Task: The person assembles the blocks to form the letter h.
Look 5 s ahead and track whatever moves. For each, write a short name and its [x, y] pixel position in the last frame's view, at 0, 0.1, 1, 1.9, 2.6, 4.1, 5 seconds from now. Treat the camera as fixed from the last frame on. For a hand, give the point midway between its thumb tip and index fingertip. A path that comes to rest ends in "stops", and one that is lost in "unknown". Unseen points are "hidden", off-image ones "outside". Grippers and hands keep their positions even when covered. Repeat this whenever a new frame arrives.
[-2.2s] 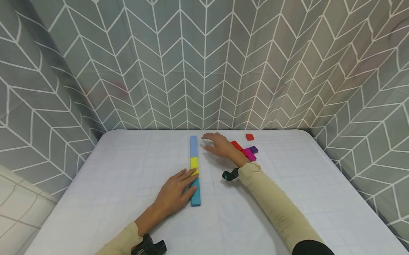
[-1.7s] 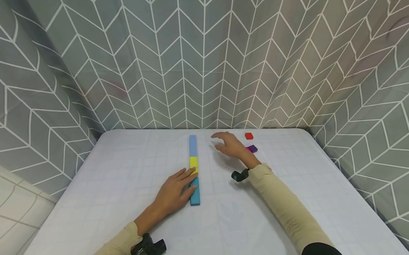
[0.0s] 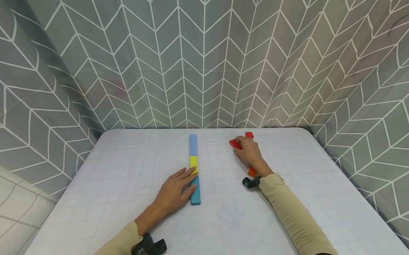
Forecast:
long red block with white dots: [235, 144] [234, 144] [231, 145] [215, 151] [208, 156] [205, 159] [206, 159]
right hand: [235, 145] [234, 146] [230, 146] [215, 152] [206, 157] [203, 160] [209, 157]

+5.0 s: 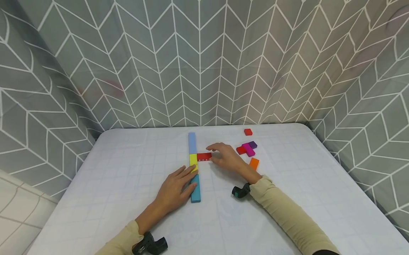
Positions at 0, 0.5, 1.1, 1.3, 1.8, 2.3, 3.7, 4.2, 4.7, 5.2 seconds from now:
small red square block: [240, 150] [240, 150] [240, 150] [240, 150] [240, 150] [241, 150] [241, 151] [237, 148] [229, 149] [223, 150]
right hand: [207, 155] [223, 153] [240, 151] [243, 151] [246, 152] [247, 153] [240, 152] [236, 150] [229, 151] [223, 152]

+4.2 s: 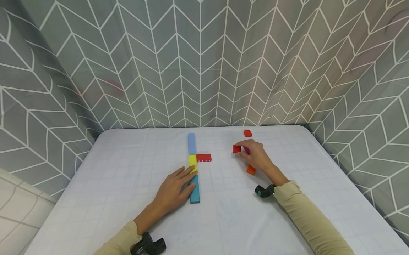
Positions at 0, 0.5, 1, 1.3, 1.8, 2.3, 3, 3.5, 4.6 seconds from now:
small red square block: [236, 149] [229, 150] [223, 151] [220, 152] [216, 155] stops
right hand: [236, 151] [229, 152] [222, 153] [219, 153] [215, 156] [213, 157] [213, 158] [213, 157] [237, 138]

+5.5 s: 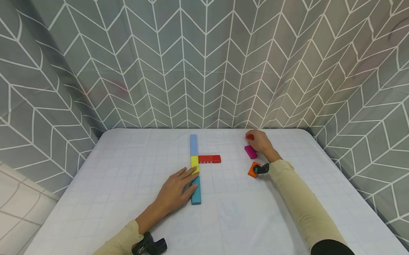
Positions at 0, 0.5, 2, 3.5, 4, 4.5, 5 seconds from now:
small red square block: [250, 137] [250, 137] [246, 141] [230, 153] [227, 156] [225, 158] [224, 158]
right hand: [247, 138] [249, 138] [245, 142] [230, 154] [226, 158] [224, 159] [223, 160]

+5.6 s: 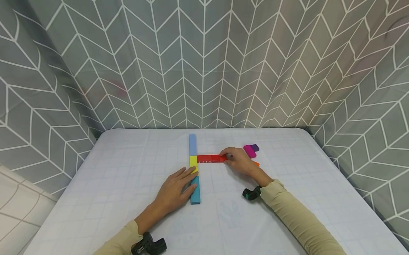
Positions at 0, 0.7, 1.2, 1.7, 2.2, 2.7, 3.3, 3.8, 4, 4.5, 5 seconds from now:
right hand: [222, 159] [226, 158] [239, 150] [247, 150] [255, 147] [256, 149] [257, 150] [257, 148] [256, 147] [252, 147] [247, 148]

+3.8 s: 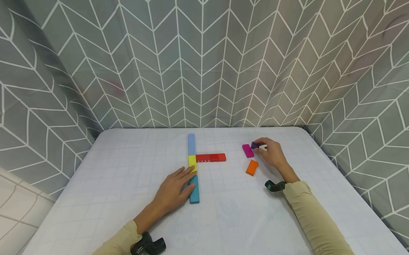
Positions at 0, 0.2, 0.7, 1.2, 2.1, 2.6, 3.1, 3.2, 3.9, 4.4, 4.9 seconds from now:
small purple block: [255, 145] [254, 145] [251, 144] [246, 146] [235, 153] [230, 158] [226, 161] [226, 162] [224, 164] stops
right hand: [255, 147] [255, 146] [251, 146] [246, 148] [235, 155] [230, 160] [226, 164] [225, 164] [224, 166] stops

